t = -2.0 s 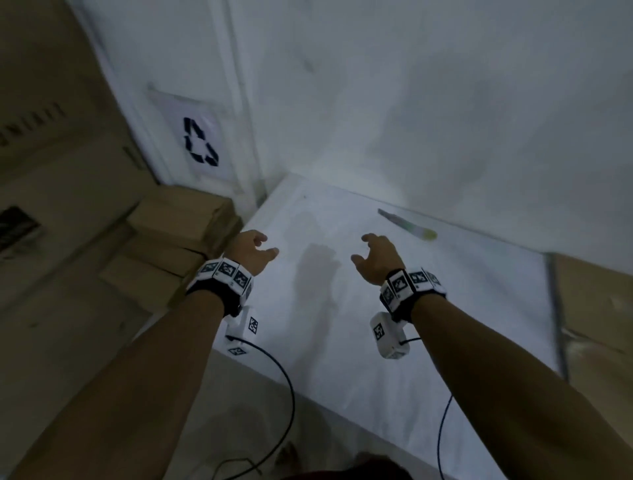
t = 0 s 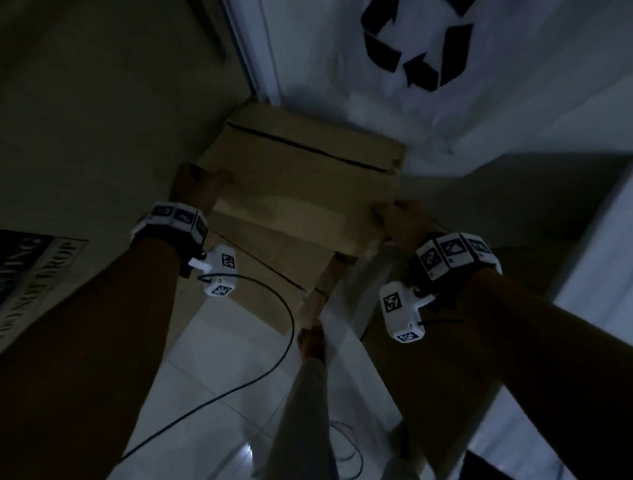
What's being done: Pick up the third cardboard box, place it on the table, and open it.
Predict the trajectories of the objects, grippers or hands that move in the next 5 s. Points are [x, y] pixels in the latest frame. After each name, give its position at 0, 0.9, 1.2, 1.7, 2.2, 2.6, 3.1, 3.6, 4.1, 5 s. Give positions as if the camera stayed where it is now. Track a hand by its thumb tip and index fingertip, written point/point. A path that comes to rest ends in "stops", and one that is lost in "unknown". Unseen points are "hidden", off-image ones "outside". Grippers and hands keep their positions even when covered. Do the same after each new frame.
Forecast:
taped brown cardboard box: [302, 180] hidden outside outside outside outside outside outside outside outside

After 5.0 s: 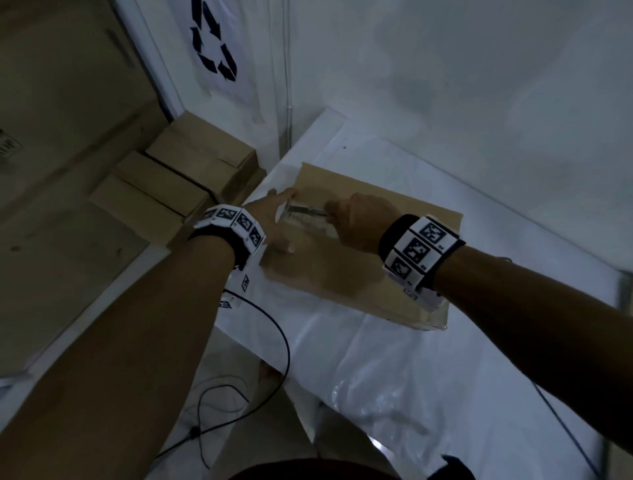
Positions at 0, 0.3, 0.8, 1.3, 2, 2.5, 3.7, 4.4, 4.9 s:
taped brown cardboard box: [358, 245] [359, 245] [358, 244] [359, 244] [360, 244] [360, 250] [373, 261] [373, 263] [362, 271]
utility knife with green-yellow handle: [316, 212] [313, 207] [303, 208] [293, 205] [295, 209] hidden hidden [419, 274] [402, 253]
left hand: [294, 250]/[292, 185] [293, 251]/[289, 183] [297, 253]/[290, 183] [299, 254]/[286, 180] [293, 249]/[286, 180] [292, 252]/[288, 186] [330, 255]/[342, 215] [336, 281]/[344, 222] [367, 286]/[352, 254]
right hand: [332, 213]/[333, 213] [321, 220]/[317, 203] [309, 207]/[313, 201] [296, 202]/[292, 193] [300, 203]/[299, 199] [310, 212]/[310, 208] [353, 232]/[357, 228] [415, 267]/[422, 266] [397, 246]/[403, 245]

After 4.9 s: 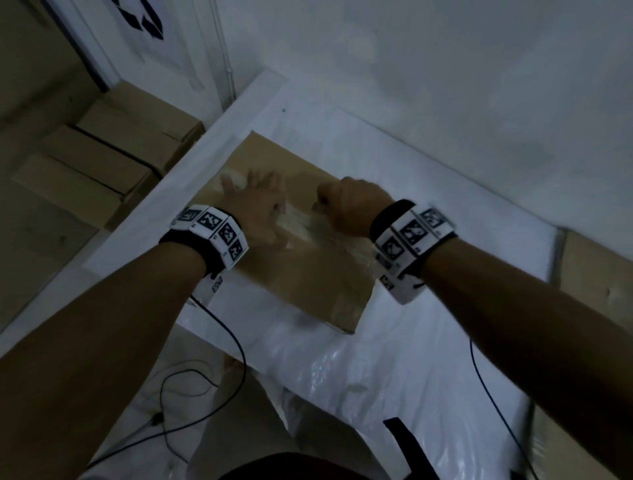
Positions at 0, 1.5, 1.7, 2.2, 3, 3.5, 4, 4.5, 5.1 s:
utility knife with green-yellow handle: [320, 207] [407, 285] [373, 260] [370, 254] [356, 246] [373, 256] [390, 267] [407, 278] [375, 295]
left hand: [293, 247]/[280, 215] [351, 317]/[357, 219] [353, 319]/[355, 234] [340, 313]/[322, 256] [346, 312]/[324, 259] [359, 316]/[327, 263] [347, 315]/[327, 258] [346, 315]/[330, 257] [355, 276]/[343, 275]
right hand: [318, 201]/[328, 201] [404, 279]/[410, 292] [371, 254]/[373, 257] [362, 254]/[365, 256] [353, 246]/[357, 256] [349, 248]/[342, 248] [352, 245]/[349, 251] [402, 273]/[415, 286] [374, 291]/[378, 313]

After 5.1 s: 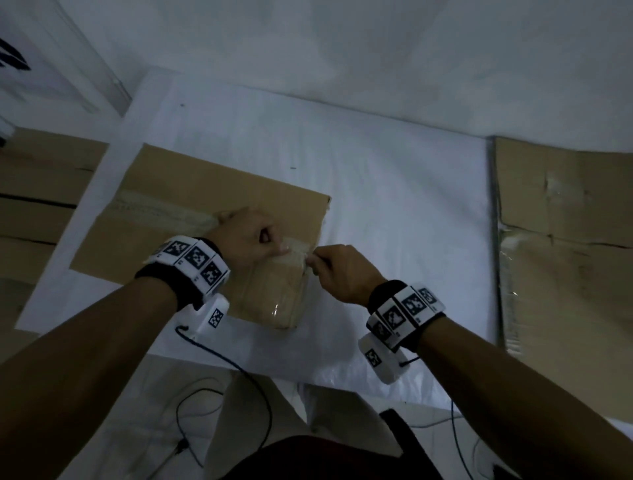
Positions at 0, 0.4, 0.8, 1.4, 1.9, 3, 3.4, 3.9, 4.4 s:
taped brown cardboard box: [208, 234] [208, 234] [206, 234] [216, 229] [223, 218] [233, 253] [246, 259] [236, 246] [212, 243]
utility knife with green-yellow handle: [313, 258] [314, 274] [320, 243] [324, 209] [333, 218] [350, 206] [335, 181] [346, 229] [280, 297]
left hand: [288, 247]/[275, 249] [290, 243]/[268, 249] [266, 240]/[284, 199] [278, 229]/[285, 182] [291, 217]/[290, 173] [287, 238]/[278, 174] [266, 242]/[241, 177] [232, 214]/[191, 171] [215, 224]/[227, 207]
right hand: [310, 255]/[320, 274] [311, 273]/[322, 296] [304, 256]/[316, 239] [292, 241]/[318, 205] [329, 233]/[337, 222] [321, 239]/[343, 200] [320, 230]/[330, 182] [307, 243]/[286, 227] [232, 363]/[218, 273]

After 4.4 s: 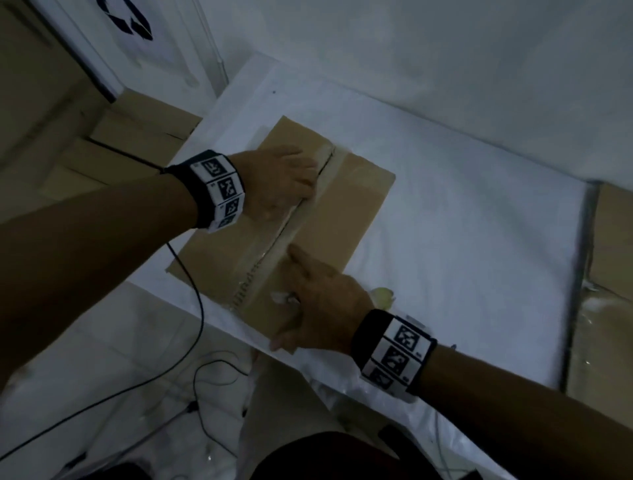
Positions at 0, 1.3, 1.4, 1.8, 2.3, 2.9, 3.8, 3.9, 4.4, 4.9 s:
taped brown cardboard box: [282, 230] [271, 200] [271, 201] [279, 196] [281, 197] [280, 198] [288, 197] [287, 197] [279, 202] [276, 201]
utility knife with green-yellow handle: [334, 298] [373, 218] [375, 221] [391, 216] [402, 272] [395, 243] [379, 237] [375, 242] [394, 269] [414, 260]
left hand: [288, 212]/[301, 198] [319, 269]/[315, 214] [317, 269]/[312, 212] [319, 269]/[320, 207] [321, 267]/[322, 208] [348, 230]/[317, 213] [332, 201]/[355, 186] [322, 195]/[355, 183] [334, 217]/[364, 179] [339, 213]/[361, 177]
right hand: [277, 350]/[280, 260] [370, 241]/[346, 188] [371, 244]/[350, 189] [385, 230]/[385, 195] [382, 228]/[385, 239] [393, 238]/[386, 249] [337, 249]/[369, 221] [334, 255]/[368, 223] [405, 206]/[372, 236] [369, 240]/[380, 232]

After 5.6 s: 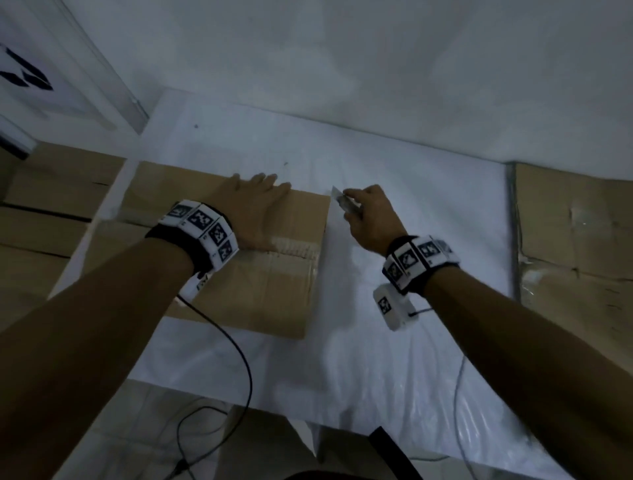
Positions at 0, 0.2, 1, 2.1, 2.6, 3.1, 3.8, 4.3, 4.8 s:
taped brown cardboard box: [208, 247] [209, 247] [210, 247] [167, 173] [185, 185] [176, 183] [157, 174] [160, 149] [215, 241]
utility knife with green-yellow handle: [348, 205] [348, 169] [371, 161] stops
left hand: [279, 249]/[285, 181] [281, 247]/[287, 180] [280, 242]/[284, 186] [55, 136]/[28, 144] [136, 214]/[108, 174] [133, 269]/[143, 164] [156, 241]/[133, 245] [122, 224]/[123, 204] [183, 352]/[192, 274]
right hand: [350, 212]/[348, 195] [355, 176]/[352, 171] [295, 147]/[301, 157] [291, 185]/[283, 178] [205, 237]/[273, 207] [219, 231]/[281, 221] [236, 129]/[257, 103] [232, 168]/[259, 183] [336, 139]/[279, 154]

